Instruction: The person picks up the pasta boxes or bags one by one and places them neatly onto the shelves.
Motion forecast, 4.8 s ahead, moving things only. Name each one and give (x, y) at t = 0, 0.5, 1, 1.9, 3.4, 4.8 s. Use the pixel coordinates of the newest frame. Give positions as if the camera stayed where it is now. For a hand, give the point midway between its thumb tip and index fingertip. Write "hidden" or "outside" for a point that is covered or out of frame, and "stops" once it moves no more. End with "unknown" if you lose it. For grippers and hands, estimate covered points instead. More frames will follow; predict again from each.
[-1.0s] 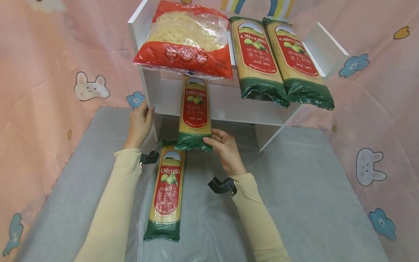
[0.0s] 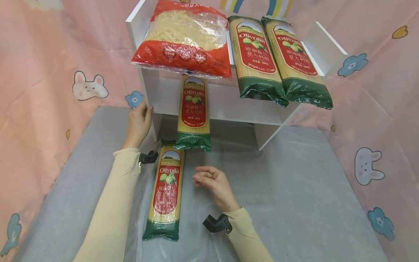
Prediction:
green and gold Olivoila spaghetti bag: (166, 191) (166, 191) (166, 191) (165, 190) (166, 192) (175, 196)
right hand: (202, 172) (196, 186) (189, 194) (183, 199) (176, 197) (185, 202)

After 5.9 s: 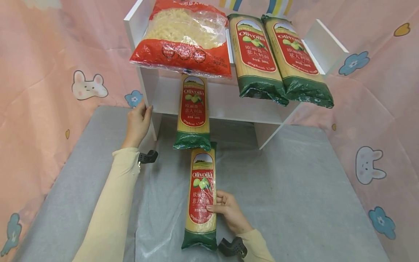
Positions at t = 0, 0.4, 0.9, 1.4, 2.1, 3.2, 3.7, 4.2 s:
green and gold Olivoila spaghetti bag: (202, 195) (210, 192) (222, 188) (231, 182) (234, 179) (238, 149) (238, 137) (239, 118)
right hand: (211, 201) (220, 199) (232, 196) (241, 192) (245, 188) (248, 159) (249, 145) (249, 126)

